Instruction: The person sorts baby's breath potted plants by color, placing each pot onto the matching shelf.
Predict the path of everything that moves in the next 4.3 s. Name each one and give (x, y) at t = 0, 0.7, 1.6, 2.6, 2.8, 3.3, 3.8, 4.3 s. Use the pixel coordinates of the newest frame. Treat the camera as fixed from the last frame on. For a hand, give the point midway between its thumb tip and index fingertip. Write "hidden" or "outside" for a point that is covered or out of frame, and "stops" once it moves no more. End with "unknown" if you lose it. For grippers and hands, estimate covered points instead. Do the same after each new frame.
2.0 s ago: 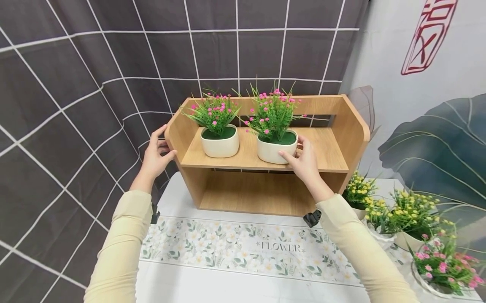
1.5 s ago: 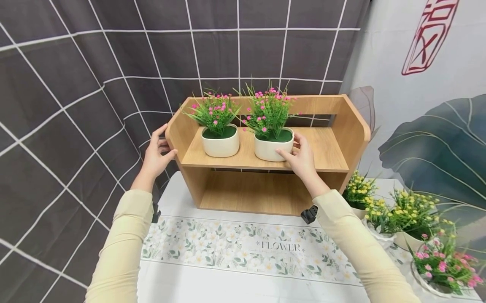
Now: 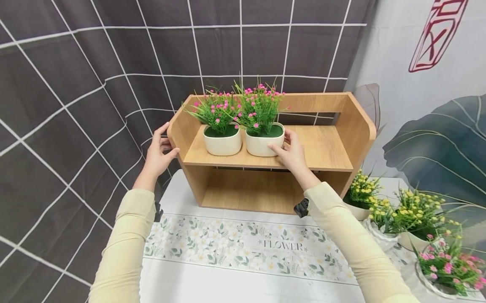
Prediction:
right hand: (279, 136) (278, 135) (288, 152) (304, 186) (306, 193) (312, 209) (324, 224) (340, 243)

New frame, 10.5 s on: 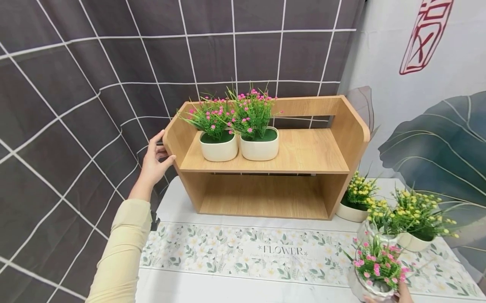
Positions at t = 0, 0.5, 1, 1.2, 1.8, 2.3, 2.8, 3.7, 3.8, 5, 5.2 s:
pink flowers in white round ribbed pot: hidden (363, 264) (356, 254) (352, 251) (344, 232) (339, 216) (338, 190) (332, 156) (332, 154) (322, 139) (319, 137)

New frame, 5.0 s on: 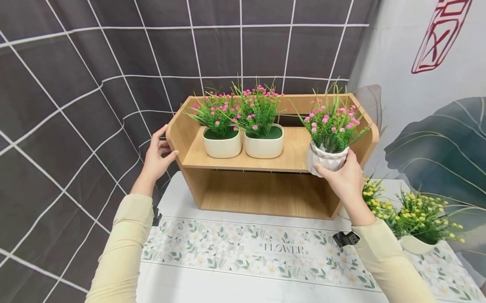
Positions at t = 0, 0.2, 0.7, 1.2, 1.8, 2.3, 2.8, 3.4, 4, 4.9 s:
pink flowers in white round ribbed pot: (330, 139) (326, 136) (316, 132) (309, 128) (306, 125) stops
right hand: (334, 156) (330, 151) (320, 148) (314, 143) (311, 140) (311, 139) (311, 138) (315, 142) (322, 156) (342, 190)

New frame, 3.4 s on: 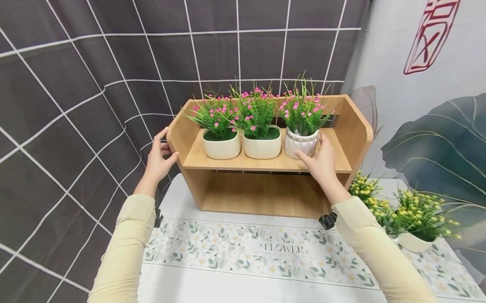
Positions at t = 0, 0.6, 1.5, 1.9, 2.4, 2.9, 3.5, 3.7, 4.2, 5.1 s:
yellow flowers in white round ribbed pot: (384, 218) (384, 218) (384, 218) (384, 218) (384, 218) (384, 218) (386, 229) (388, 228) (386, 225) (384, 224)
right hand: (311, 141) (318, 155) (338, 188) (351, 202) (366, 225) (384, 247) (393, 245) (394, 243) (394, 238) (389, 235)

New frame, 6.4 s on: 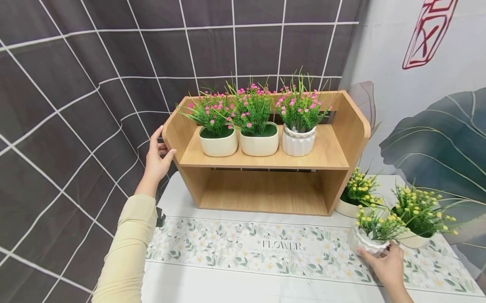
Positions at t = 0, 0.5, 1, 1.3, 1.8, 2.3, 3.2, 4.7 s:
yellow flowers in white round ribbed pot: (373, 232) (363, 236) (351, 240) (345, 240) (332, 243) (326, 244) (311, 239) (282, 204)
right hand: (381, 246) (368, 248) (357, 252) (349, 254) (341, 257) (334, 255) (319, 249) (290, 215)

